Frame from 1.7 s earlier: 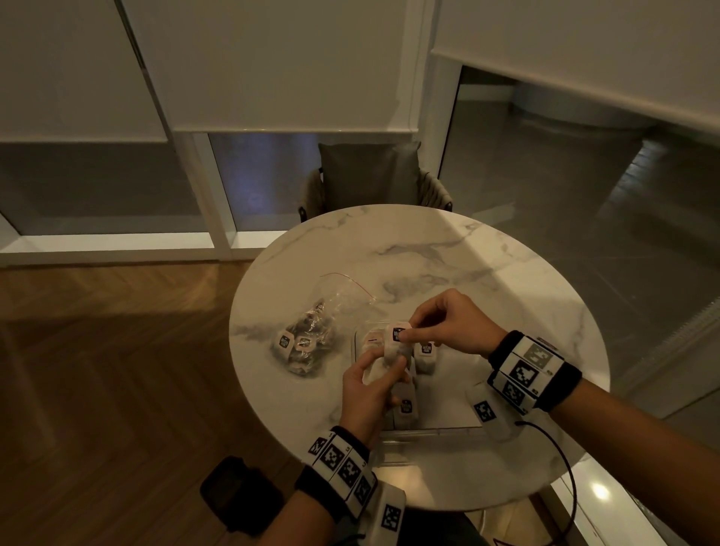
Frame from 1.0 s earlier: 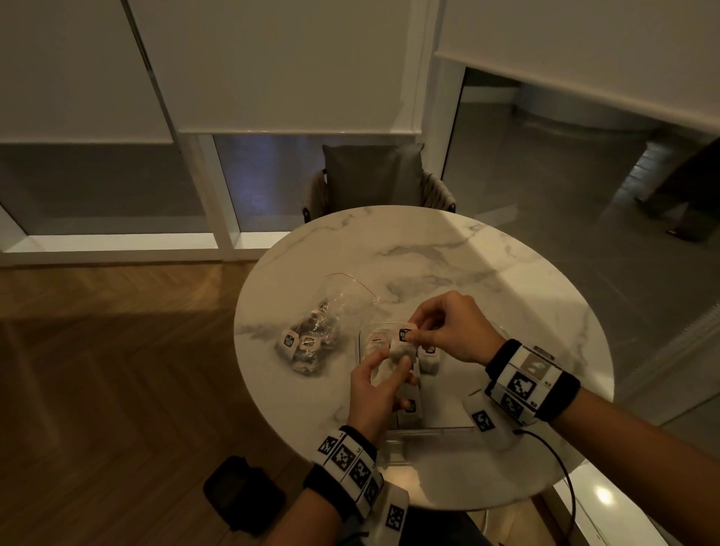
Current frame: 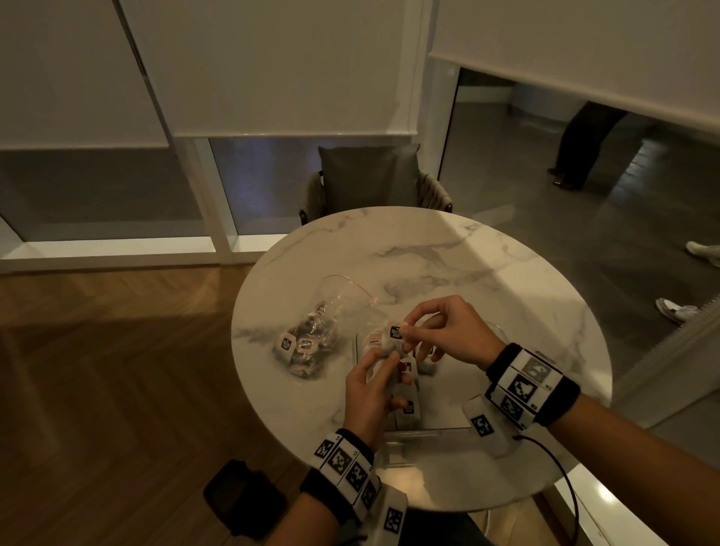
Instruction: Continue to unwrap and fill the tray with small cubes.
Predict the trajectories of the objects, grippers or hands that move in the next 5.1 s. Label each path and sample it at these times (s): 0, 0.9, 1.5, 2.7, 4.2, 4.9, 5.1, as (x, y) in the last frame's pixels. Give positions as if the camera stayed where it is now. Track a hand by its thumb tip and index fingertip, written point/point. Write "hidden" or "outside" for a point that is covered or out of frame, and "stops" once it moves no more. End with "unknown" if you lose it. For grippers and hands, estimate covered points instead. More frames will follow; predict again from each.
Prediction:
small white cube packet with dark label: (393, 340) (402, 346) (409, 344) (423, 353) hidden hidden hidden
small white cube packet with dark label: hidden hidden hidden hidden (387, 385) (401, 358) (416, 370)
left hand: (397, 354)/(402, 353) (410, 357)/(415, 354) (411, 361)/(410, 351) (425, 377)/(426, 365) (374, 353)/(384, 342) (382, 354)/(398, 349) (393, 368)/(390, 352)
right hand: (401, 326)/(406, 331) (406, 334)/(414, 336) (410, 341)/(422, 342) (418, 336)/(421, 333) (399, 387)/(398, 369) (414, 356)/(416, 349) (416, 367)/(425, 354)

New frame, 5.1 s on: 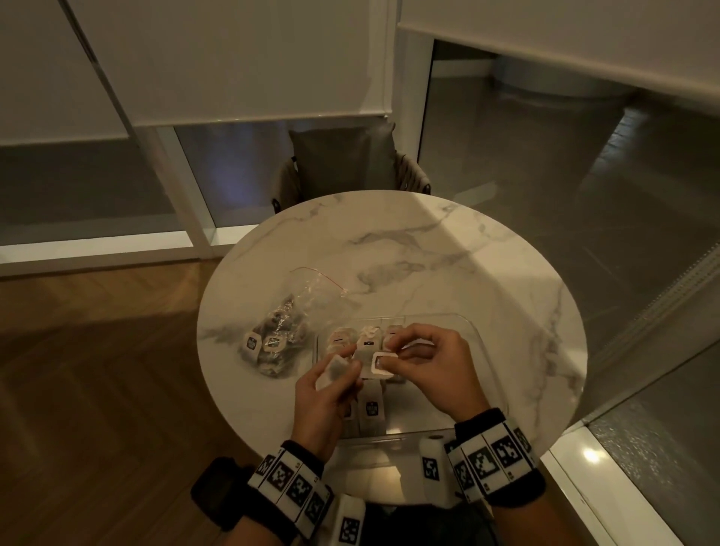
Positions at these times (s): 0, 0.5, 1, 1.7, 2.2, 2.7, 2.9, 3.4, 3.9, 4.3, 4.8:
small white cube packet with dark label: (380, 366) (389, 368) (383, 376) (377, 375) (378, 370) (372, 377) (378, 374) (373, 372) (369, 341) (392, 387) (390, 378)
small white cube packet with dark label: (336, 369) (336, 372) (355, 382) (348, 380) (346, 380) (345, 381) (343, 382) (344, 378) (335, 372) stops
left hand: (358, 364)/(356, 346) (353, 368)/(358, 349) (370, 397)/(384, 374) (378, 384)/(379, 374) (374, 375)/(378, 369) (374, 377)/(373, 374) (373, 378)/(371, 373) (365, 364)/(379, 372) (348, 355)/(353, 349) (338, 379)/(331, 367) (340, 378)/(331, 367)
right hand: (380, 362)/(389, 348) (390, 359)/(392, 349) (388, 366)/(392, 350) (387, 365)/(380, 352) (385, 360)/(386, 352) (377, 372)/(378, 364) (391, 361)/(394, 353) (385, 360)/(386, 348) (384, 328)/(385, 328) (401, 380)/(402, 371) (395, 356)/(394, 348)

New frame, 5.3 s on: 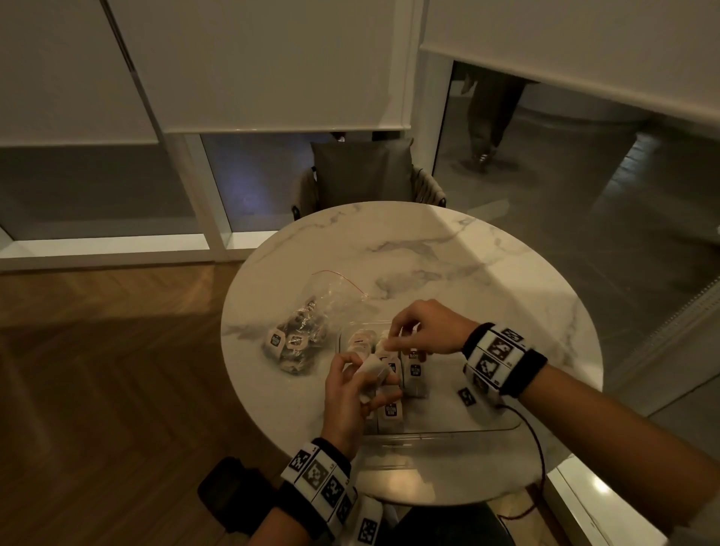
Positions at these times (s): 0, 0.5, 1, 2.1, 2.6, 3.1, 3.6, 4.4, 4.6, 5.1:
small white cube packet with dark label: (375, 367) (392, 357) (388, 357) (400, 366) (399, 367) (402, 367) (405, 369) (410, 370) stops
left hand: (373, 373)/(364, 362) (381, 361)/(383, 366) (391, 369)/(395, 355) (401, 386)/(392, 364) (398, 388)/(374, 367) (397, 387)/(374, 366) (407, 399)/(389, 364) (401, 397)/(398, 363) (399, 390)/(397, 363) (405, 397)/(399, 363)
right hand: (384, 345)/(392, 343) (405, 364)/(412, 359) (410, 381)/(403, 373) (406, 357)/(410, 356) (401, 369)/(404, 361) (406, 366)/(410, 358) (408, 363)/(412, 356) (415, 364)/(421, 357) stops

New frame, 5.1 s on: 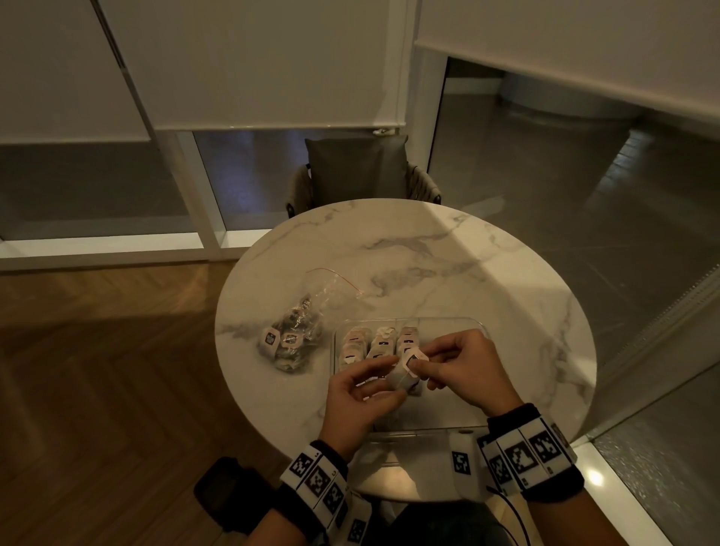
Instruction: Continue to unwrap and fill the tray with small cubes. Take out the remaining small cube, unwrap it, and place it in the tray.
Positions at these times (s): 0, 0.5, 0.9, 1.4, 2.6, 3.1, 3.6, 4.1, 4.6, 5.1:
small white cube packet with dark label: (407, 370) (410, 368) (403, 378) (399, 376) (412, 387) stops
clear zip bag of small cubes: (304, 322) (304, 322) (304, 322) (304, 322) (304, 322) (304, 322) (308, 309) (317, 291) (368, 306) (376, 308)
left hand: (401, 394)/(394, 360) (394, 383)/(398, 366) (408, 393)/(402, 364) (409, 392)/(403, 369) (337, 376)/(328, 355) (306, 357)/(305, 343) (305, 336)/(286, 324) (314, 310)/(303, 294) (346, 322)/(344, 299) (357, 326)/(344, 294)
right hand: (409, 364)/(415, 355) (410, 367)/(416, 358) (402, 373)/(407, 366) (399, 371)/(399, 361) (420, 374)/(416, 369) (398, 354)/(402, 346) (373, 333)/(380, 327) (393, 258)/(389, 239) (381, 304)/(364, 281) (374, 335)/(355, 285)

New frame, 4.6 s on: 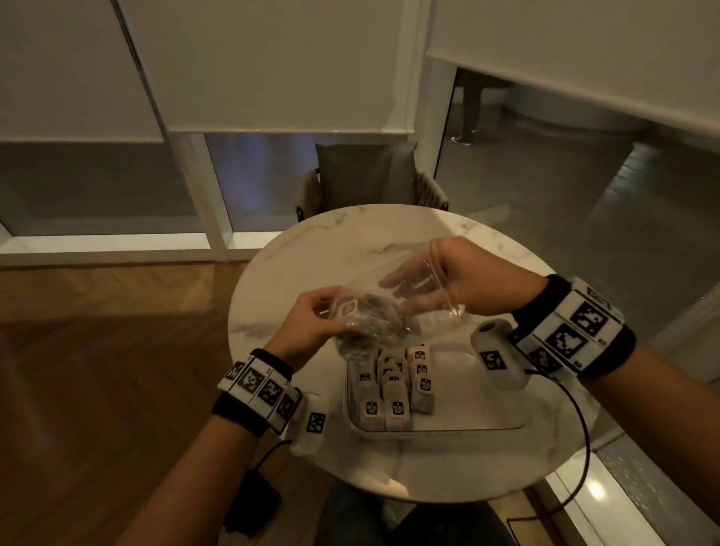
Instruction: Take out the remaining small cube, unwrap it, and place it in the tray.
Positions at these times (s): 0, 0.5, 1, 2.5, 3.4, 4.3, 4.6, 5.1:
clear zip bag of small cubes: (388, 307) (396, 309) (399, 317) (419, 329) (397, 335) (364, 326) (305, 306) (308, 326)
bunch of small white cube packets: hidden hidden hidden hidden (436, 316) (474, 254) (472, 286) (420, 325)
left hand: (365, 323)/(361, 301) (376, 327)/(362, 296) (371, 333)/(368, 302) (384, 361)/(375, 307) (359, 370)/(354, 323) (342, 371)/(332, 327) (292, 338)/(281, 308) (349, 308)/(347, 295)
right hand: (402, 305)/(385, 283) (395, 335)/(375, 287) (391, 312)/(389, 304) (410, 313)/(410, 307) (434, 301)/(433, 292) (494, 240)/(482, 227) (490, 277)/(483, 265) (431, 318)/(428, 308)

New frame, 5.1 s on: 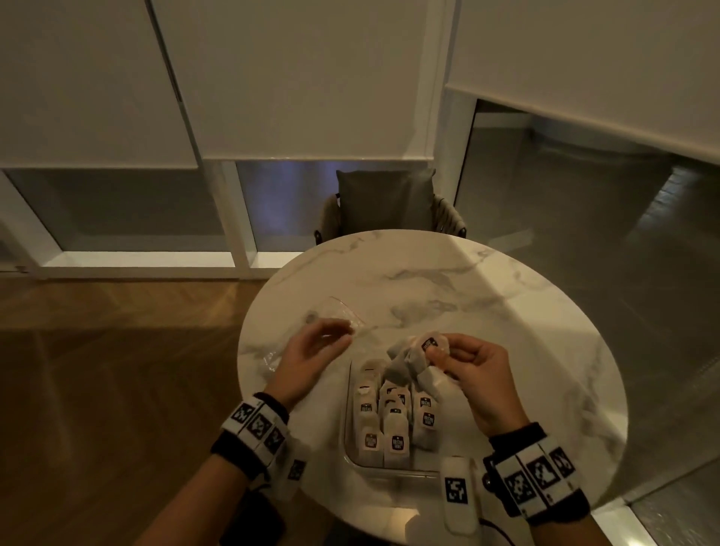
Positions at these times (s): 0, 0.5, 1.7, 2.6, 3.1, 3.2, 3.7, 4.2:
bunch of small white cube packets: (419, 358) (413, 399) (367, 394) (369, 400) (368, 399) (367, 398) (363, 393) (355, 384)
small white cube packet with dark label: hidden hidden (421, 398) (420, 403) (422, 400) (422, 402) (412, 402) (424, 450)
left hand: (347, 338)/(348, 324) (425, 396)/(430, 383) (397, 405)/(392, 390) (397, 410)/(393, 398) (397, 410)/(390, 398) (397, 409)/(390, 392) (386, 393)/(387, 386) (372, 385)/(380, 384)
right hand: (429, 352)/(428, 341) (412, 386)/(416, 374) (417, 391)/(419, 387) (408, 401)/(412, 400) (417, 401)/(422, 391) (414, 404)/(418, 393) (420, 391)/(423, 392) (436, 447)/(434, 436)

